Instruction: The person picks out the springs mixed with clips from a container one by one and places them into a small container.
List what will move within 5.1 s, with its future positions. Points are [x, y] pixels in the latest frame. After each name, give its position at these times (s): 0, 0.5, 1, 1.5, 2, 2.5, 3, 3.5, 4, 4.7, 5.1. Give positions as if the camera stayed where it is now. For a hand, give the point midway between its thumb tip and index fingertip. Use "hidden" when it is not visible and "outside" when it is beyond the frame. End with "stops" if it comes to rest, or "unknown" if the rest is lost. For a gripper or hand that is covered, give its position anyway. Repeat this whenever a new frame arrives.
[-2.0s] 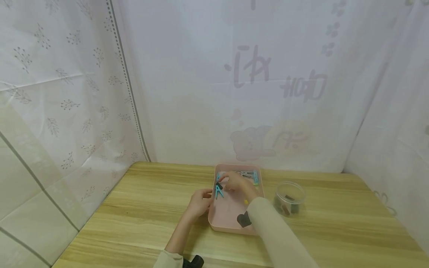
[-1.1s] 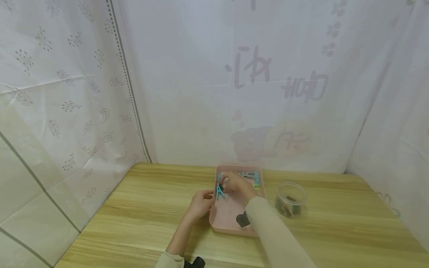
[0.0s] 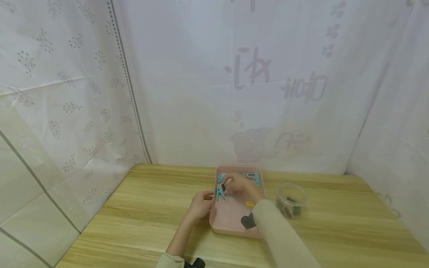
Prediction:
small black spring: [223, 187] [224, 184] [224, 184] [225, 184] [225, 183] [225, 182] [227, 183] [227, 184] [229, 184] stops

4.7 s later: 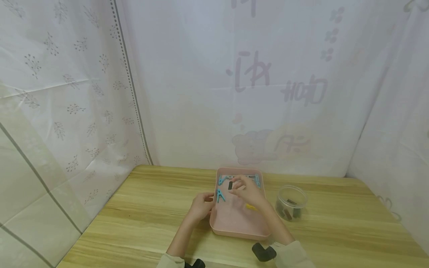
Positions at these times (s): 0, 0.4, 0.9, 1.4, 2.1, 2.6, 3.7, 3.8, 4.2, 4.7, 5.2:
small black spring: [231, 185] [232, 185] [235, 185] [237, 186] [240, 186] [241, 185] [252, 183] [253, 183] [258, 181] [261, 181] [266, 181]
right hand: [239, 187] [240, 187] [242, 187] [246, 187] [247, 188] [249, 187] [260, 185] [260, 185] [266, 183] [269, 183] [275, 182]

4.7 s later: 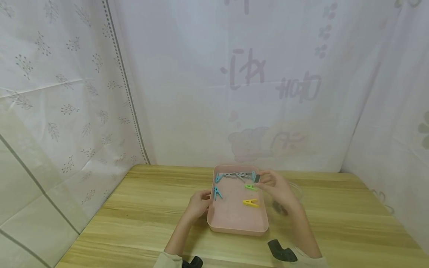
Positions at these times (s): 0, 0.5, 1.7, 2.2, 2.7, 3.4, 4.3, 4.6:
small black spring: [257, 178] [262, 178] [272, 179] [275, 180] [280, 181] [284, 182] [290, 184] [292, 186]
right hand: [265, 180] [270, 178] [281, 180] [284, 182] [288, 182] [294, 183] [299, 185] [301, 186]

